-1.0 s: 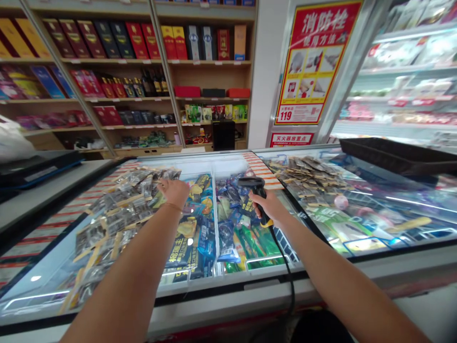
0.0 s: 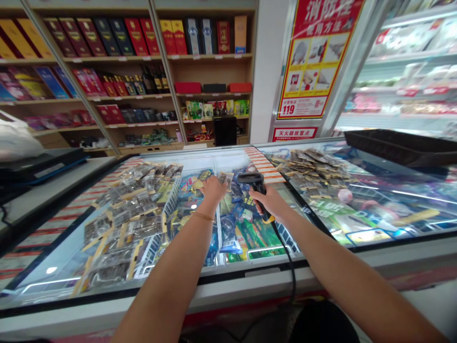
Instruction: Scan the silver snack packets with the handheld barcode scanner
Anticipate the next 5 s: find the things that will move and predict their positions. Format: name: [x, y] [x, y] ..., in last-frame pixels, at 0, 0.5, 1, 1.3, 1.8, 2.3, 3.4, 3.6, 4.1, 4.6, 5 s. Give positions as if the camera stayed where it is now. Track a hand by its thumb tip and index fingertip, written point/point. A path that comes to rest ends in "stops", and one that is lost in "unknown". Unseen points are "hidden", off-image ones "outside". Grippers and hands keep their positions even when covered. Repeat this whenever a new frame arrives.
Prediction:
black and yellow handheld barcode scanner: [258, 190] [253, 190] [254, 190] [258, 187] [344, 182] [309, 177] [266, 183] [267, 183] [264, 185] [257, 188] [258, 189]
silver snack packet: [223, 179] [219, 169] [219, 170] [224, 172] [297, 174] hidden hidden hidden hidden hidden hidden
silver snack packet: hidden hidden hidden hidden hidden hidden [208, 172] [224, 178] [234, 180] [221, 169] [222, 169]
left hand: [225, 183]/[219, 180] [218, 178]/[213, 172] [218, 178]/[213, 173] [222, 178]/[217, 174] [302, 176]/[296, 170] [256, 173]/[252, 166] [223, 177]/[217, 179] [233, 181]/[228, 186] [235, 186]/[228, 184] [221, 177]/[218, 173] [222, 178]/[219, 173]
right hand: [247, 192]/[253, 192] [244, 197]/[249, 195] [244, 197]/[249, 196] [249, 193]/[254, 192] [326, 179]/[334, 183] [293, 177]/[301, 179] [255, 187]/[260, 186] [256, 186]/[262, 186] [253, 190]/[259, 190] [248, 197]/[254, 195] [249, 197]/[254, 195]

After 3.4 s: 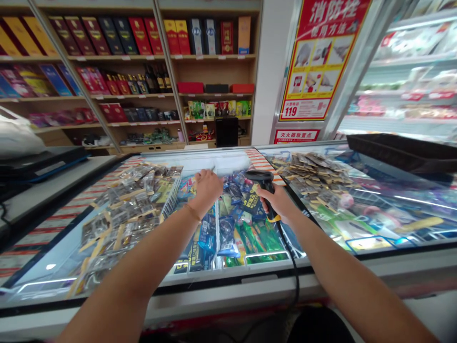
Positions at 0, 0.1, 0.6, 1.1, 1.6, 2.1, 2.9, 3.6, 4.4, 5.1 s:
black and yellow handheld barcode scanner: [266, 187] [267, 187] [264, 190] [256, 192] [257, 193] [271, 190] [324, 185] [265, 185] [268, 187] [262, 191]
silver snack packet: [208, 173] [223, 180] [233, 182] [221, 171] [222, 172] hidden hidden hidden hidden hidden
silver snack packet: hidden hidden hidden hidden hidden hidden hidden [177, 170] [225, 177] [222, 170]
left hand: [222, 179]/[217, 181] [232, 183]/[228, 189] [235, 188]/[227, 186] [221, 179]/[218, 175] [222, 180]/[219, 175] unknown
right hand: [254, 191]/[260, 190] [256, 190]/[262, 190] [253, 194]/[258, 193] [248, 201]/[254, 199] [249, 201]/[253, 199] [260, 192]/[266, 193] [307, 183]/[315, 185] [254, 188]/[259, 189] [257, 188]/[263, 189] [251, 196]/[256, 194]

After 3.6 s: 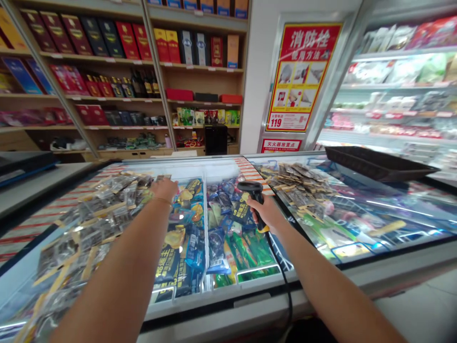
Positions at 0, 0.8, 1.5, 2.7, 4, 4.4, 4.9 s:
black and yellow handheld barcode scanner: [256, 197] [259, 199] [253, 203] [249, 205] [368, 199] [297, 191] [252, 201]
silver snack packet: [164, 180] [214, 188] [212, 180] [209, 180] [306, 195] hidden hidden
left hand: [177, 183]/[172, 182] [220, 188]/[206, 185] [212, 188]/[209, 183] [210, 189]/[206, 183] [309, 190]/[302, 187] [247, 189]/[241, 182] [152, 227]/[150, 214]
right hand: [244, 201]/[250, 201] [248, 200]/[253, 201] [242, 209]/[247, 206] [239, 214]/[244, 211] [346, 196]/[354, 200] [283, 191]/[290, 193] [240, 202]/[246, 202]

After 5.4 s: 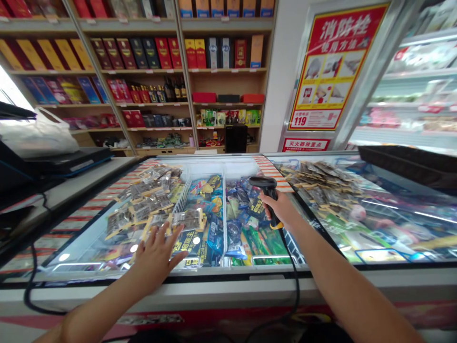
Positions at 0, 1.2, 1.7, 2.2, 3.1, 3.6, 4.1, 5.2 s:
black and yellow handheld barcode scanner: [268, 193] [267, 193] [271, 193] [265, 195] [269, 193] [367, 186] [329, 188] [274, 192]
silver snack packet: hidden [221, 178] [228, 176] [235, 174] [238, 173] [307, 182] hidden hidden
left hand: [181, 249]/[181, 227] [225, 186]/[219, 175] unknown
right hand: [258, 196]/[263, 196] [258, 196]/[262, 196] [260, 194]/[264, 194] [255, 200]/[262, 201] [260, 196]/[265, 196] [345, 182]/[355, 186] [313, 185]/[321, 188] [262, 192]/[268, 193]

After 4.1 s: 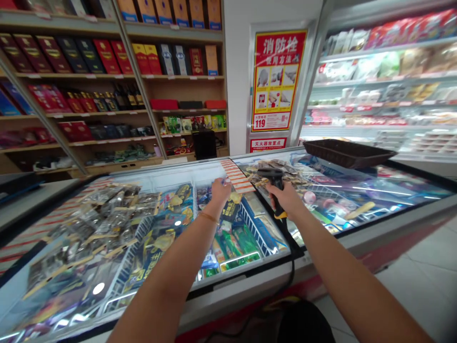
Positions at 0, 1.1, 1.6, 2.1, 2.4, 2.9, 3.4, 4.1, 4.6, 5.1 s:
black and yellow handheld barcode scanner: [276, 186] [233, 197] [229, 198] [225, 200] [221, 202] [220, 203] [225, 198] [318, 184] [309, 186] [242, 189]
silver snack packet: hidden [188, 190] [198, 192] [194, 189] [192, 187] [193, 186] [226, 184] [276, 181] hidden hidden
right hand: [263, 185]/[270, 187] [221, 200]/[228, 199] [219, 203]/[226, 201] [216, 206]/[223, 205] [212, 211]/[219, 209] [212, 212]/[218, 210] [217, 204]/[223, 203] [303, 184]/[310, 185] [295, 187]/[301, 188] [232, 192]/[238, 192]

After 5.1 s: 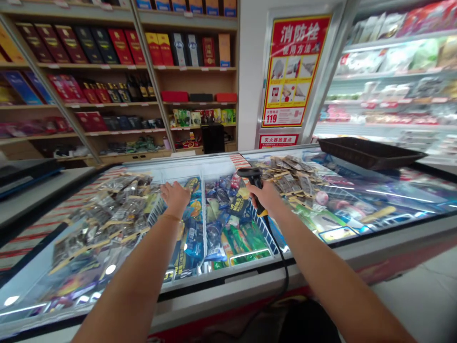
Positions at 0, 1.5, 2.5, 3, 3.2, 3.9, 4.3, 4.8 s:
black and yellow handheld barcode scanner: [255, 184] [240, 197] [247, 196] [329, 183] [349, 185] [284, 188] [248, 184] [244, 189]
silver snack packet: hidden [202, 179] [206, 181] [282, 179] [298, 180] hidden hidden hidden
silver snack packet: hidden hidden hidden hidden hidden hidden [140, 187] [178, 190]
left hand: [189, 188]/[178, 184] [202, 186]/[199, 182] [207, 184]/[201, 182] [279, 184]/[274, 179] [297, 183]/[293, 178] [245, 186]/[242, 182] [152, 203]/[143, 196] [181, 201]/[175, 185]
right hand: [244, 186]/[250, 186] [231, 205]/[236, 202] [238, 199]/[244, 198] [315, 185]/[318, 186] [333, 186]/[336, 186] [272, 188]/[278, 188] [236, 184]/[244, 187] [233, 192]/[240, 191]

